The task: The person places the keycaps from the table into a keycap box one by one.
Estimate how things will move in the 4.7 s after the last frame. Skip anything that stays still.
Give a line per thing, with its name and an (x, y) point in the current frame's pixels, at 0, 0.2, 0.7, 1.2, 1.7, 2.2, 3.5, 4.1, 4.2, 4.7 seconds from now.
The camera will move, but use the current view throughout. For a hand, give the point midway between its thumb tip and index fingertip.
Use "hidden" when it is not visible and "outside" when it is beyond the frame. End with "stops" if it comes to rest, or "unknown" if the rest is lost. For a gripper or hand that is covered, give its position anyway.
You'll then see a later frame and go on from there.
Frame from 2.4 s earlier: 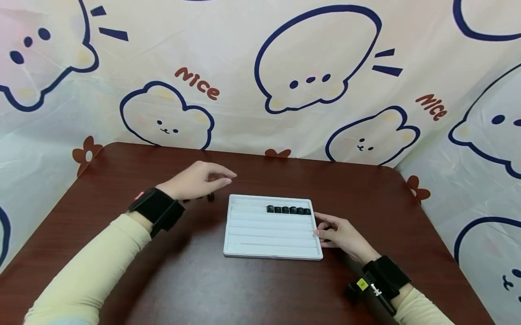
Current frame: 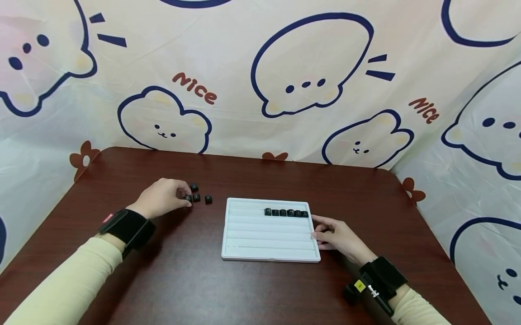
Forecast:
black keycap: (189, 198) (192, 198) (203, 197) (216, 198) (227, 201) (236, 206) (259, 209) stops
left hand: (199, 201) (202, 201) (214, 200) (227, 201) (239, 204) (248, 209) (269, 212) stops

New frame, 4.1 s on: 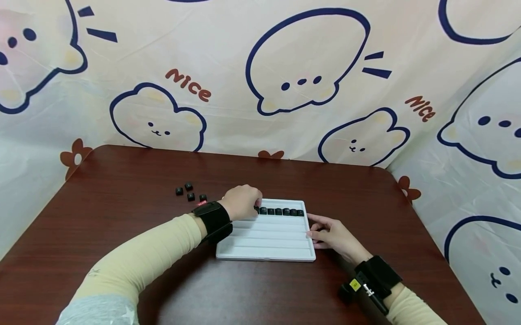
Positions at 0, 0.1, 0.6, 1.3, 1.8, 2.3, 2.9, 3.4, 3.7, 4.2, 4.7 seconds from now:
left hand: (266, 212) (266, 212) (266, 213) (267, 213) (260, 204) (223, 193) (188, 191) stops

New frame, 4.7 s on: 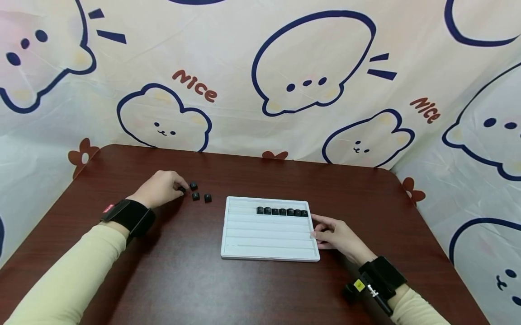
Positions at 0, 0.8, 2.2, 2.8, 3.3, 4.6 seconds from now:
black keycap: (182, 190) (189, 192) (214, 197) (232, 200) (241, 202) (251, 208)
left hand: (193, 191) (199, 194) (224, 198) (243, 201) (253, 205) (261, 210)

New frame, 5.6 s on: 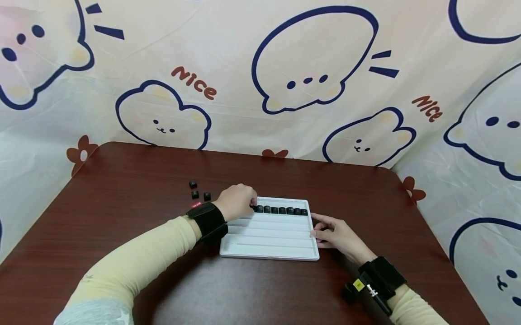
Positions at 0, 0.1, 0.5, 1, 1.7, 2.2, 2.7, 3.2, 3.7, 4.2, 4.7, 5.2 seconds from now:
left hand: (263, 210) (263, 210) (263, 210) (263, 211) (261, 204) (241, 187) (210, 176) (205, 183) stops

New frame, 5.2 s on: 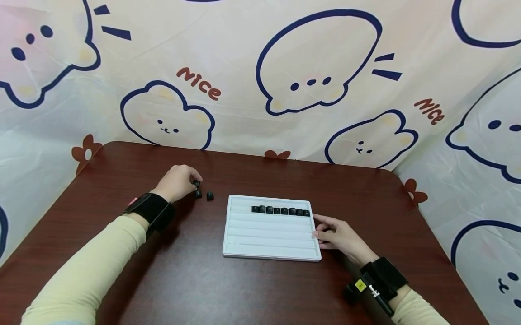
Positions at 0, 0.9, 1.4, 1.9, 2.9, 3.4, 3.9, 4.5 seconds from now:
black keycap: (197, 183) (213, 186) (225, 190) (236, 196) (247, 206) stops
left hand: (206, 184) (225, 187) (237, 192) (246, 198) (258, 209) stops

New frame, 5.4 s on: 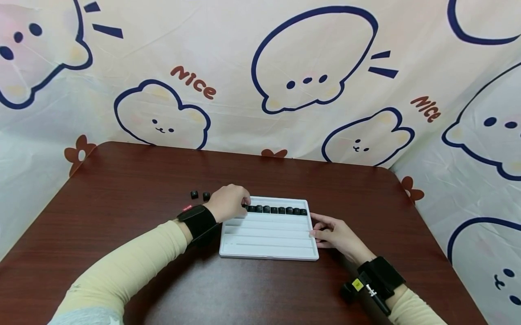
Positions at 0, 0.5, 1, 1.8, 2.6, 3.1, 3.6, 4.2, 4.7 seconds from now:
black keycap: (194, 194) (194, 194) (194, 194) (194, 194) (195, 194) (195, 194) (199, 196) (210, 197) (217, 198)
left hand: (257, 210) (257, 205) (237, 193) (206, 194) (205, 195) (205, 196) (210, 198) (221, 199) (228, 201)

